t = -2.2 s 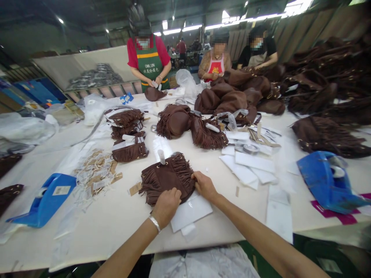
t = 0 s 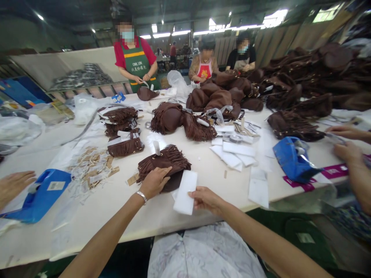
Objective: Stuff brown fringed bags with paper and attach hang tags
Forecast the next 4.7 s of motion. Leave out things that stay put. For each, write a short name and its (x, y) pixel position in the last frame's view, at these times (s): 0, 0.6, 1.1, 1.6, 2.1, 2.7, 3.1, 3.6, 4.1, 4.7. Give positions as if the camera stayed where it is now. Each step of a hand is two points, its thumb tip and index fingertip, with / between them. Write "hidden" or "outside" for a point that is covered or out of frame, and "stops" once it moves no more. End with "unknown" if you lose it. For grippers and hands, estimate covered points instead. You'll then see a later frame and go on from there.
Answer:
white foam pad: (185, 192) (180, 184) (177, 180) (175, 181) (182, 180) stops
left hand: (169, 177)/(172, 167) (169, 177)/(173, 169) (151, 186)/(165, 169) (155, 187)/(170, 177) (170, 186)/(173, 175) (169, 186)/(174, 174) (170, 187)/(174, 174) (175, 187)/(175, 175) (172, 188)/(173, 177) (167, 187)/(171, 177)
right hand: (189, 193)/(190, 195) (181, 185)/(182, 186) (175, 183)/(176, 186) (173, 183)/(172, 188) (180, 182)/(181, 187) (187, 170)/(181, 169) (187, 177)/(181, 167) (186, 173)/(182, 169) (186, 176)/(181, 170) (188, 171)/(181, 171)

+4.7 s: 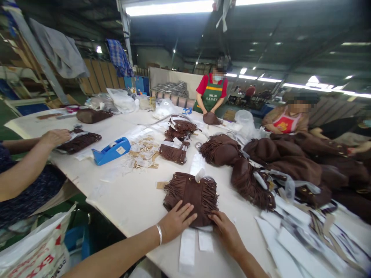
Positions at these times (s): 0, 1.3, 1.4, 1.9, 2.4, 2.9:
left hand: (187, 221)/(197, 214) (170, 201)/(173, 204) (168, 202)/(172, 205) (193, 197)/(196, 186) (195, 200)/(197, 187) (195, 200)/(198, 187)
right hand: (217, 223)/(208, 216) (191, 197)/(188, 188) (191, 197)/(188, 188) (196, 199)/(195, 188) (204, 190)/(209, 183) (201, 194)/(208, 184)

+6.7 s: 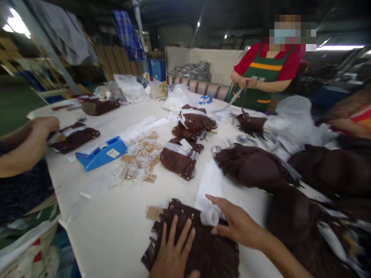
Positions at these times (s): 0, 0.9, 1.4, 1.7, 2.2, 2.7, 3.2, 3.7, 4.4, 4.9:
brown fringed bag: (194, 244) (188, 268) (187, 267) (187, 266) (183, 268) (184, 261) (188, 261) (188, 263) (190, 250) (192, 248)
right hand: (213, 232)/(206, 205) (202, 264)/(192, 244) (207, 253)/(205, 239) (208, 241)/(209, 232) (209, 241)/(213, 230) (200, 236)/(204, 225) (209, 253)/(194, 235) (212, 252)/(199, 235) (196, 216)/(195, 220) (196, 215)/(194, 216)

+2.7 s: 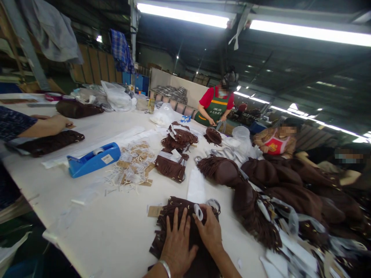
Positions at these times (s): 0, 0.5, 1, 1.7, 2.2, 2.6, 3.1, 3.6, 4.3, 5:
brown fringed bag: (188, 236) (189, 236) (190, 236) (189, 228) (191, 227) (190, 227) (193, 232) (192, 229) (194, 236) (195, 228)
left hand: (193, 244)/(191, 217) (195, 245)/(191, 215) (192, 242)/(196, 218) (192, 243)/(195, 216) (190, 244)/(197, 219) (190, 243)/(197, 217) (193, 238)/(198, 216) (192, 241)/(195, 216) (196, 239)/(197, 216) (187, 218)/(188, 206)
right hand: (198, 214)/(199, 207) (202, 228)/(191, 218) (205, 224)/(195, 216) (191, 205)/(190, 209) (191, 204)/(189, 205) (189, 204)/(187, 205) (194, 201)/(192, 204) (187, 204)/(188, 205) (193, 208)/(191, 199) (194, 209)/(190, 198)

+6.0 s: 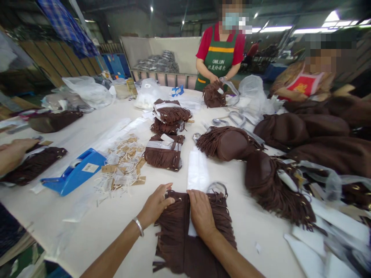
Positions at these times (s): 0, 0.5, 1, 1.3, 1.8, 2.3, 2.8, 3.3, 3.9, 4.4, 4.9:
left hand: (172, 199)/(174, 188) (174, 200)/(175, 197) (178, 201)/(175, 202) (177, 198)/(174, 198) (193, 223)/(193, 209) (189, 225)/(199, 211) (190, 224)/(199, 211) (194, 227)/(200, 213) (192, 228)/(197, 214) (187, 230)/(195, 212) (186, 227)/(192, 208)
right hand: (194, 201)/(188, 192) (193, 200)/(188, 192) (193, 200)/(190, 194) (195, 200)/(191, 193) (196, 202)/(190, 192) (216, 191)/(216, 194) (211, 190)/(212, 192) (239, 241)/(239, 242) (229, 245)/(236, 251) (225, 224)/(227, 230) (211, 216)/(207, 205)

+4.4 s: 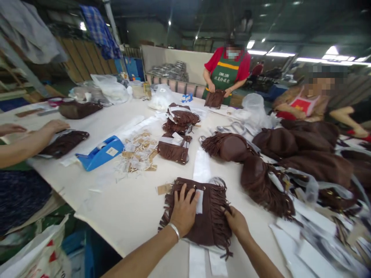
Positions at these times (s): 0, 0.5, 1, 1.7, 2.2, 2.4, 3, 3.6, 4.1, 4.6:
long white paper strip: (197, 262) (197, 262) (197, 262) (197, 262) (197, 262) (196, 261) (196, 269) (195, 269) (194, 261) (195, 269)
right hand: (223, 208)/(223, 213) (212, 199)/(209, 191) (225, 217)/(219, 201) (217, 265)/(209, 245) outside outside outside outside outside outside

